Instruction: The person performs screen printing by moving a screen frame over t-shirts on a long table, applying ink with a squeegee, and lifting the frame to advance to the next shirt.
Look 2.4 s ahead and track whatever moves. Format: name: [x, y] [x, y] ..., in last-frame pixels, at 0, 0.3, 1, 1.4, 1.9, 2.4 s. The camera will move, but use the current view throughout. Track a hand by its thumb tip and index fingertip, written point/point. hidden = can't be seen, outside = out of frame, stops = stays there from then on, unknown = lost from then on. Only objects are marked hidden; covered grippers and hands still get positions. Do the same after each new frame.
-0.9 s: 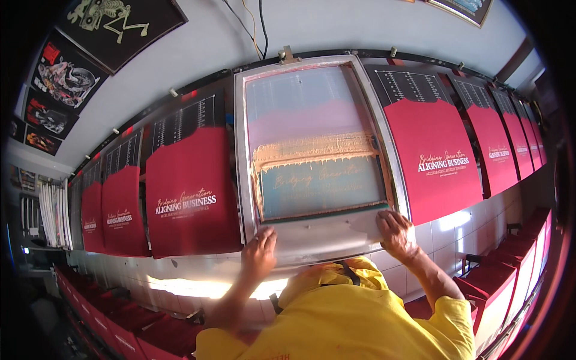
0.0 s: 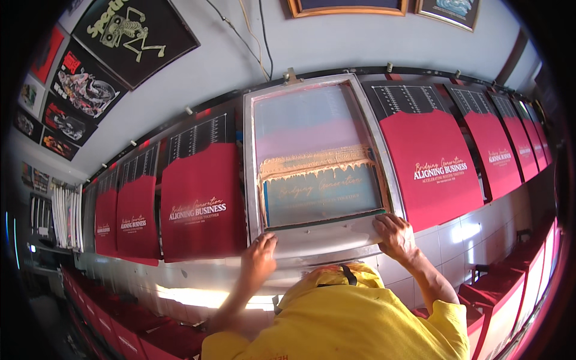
aluminum screen printing frame: [316, 158] [316, 158] [316, 164] [315, 166] [269, 174] [208, 189]
metal squeegee with green blade: [326, 236] [326, 247] [332, 241] [333, 244] [279, 262] [219, 259]
left hand: [268, 251]/[276, 239] [275, 266]/[281, 248] [254, 231]/[252, 228] [251, 229]/[249, 228] [208, 237]/[210, 238] [170, 239]/[173, 241]
right hand: [382, 232]/[378, 223] [371, 258]/[374, 236] [405, 198]/[403, 193] [405, 199]/[403, 195] [370, 223]/[370, 218] [281, 228]/[281, 221]

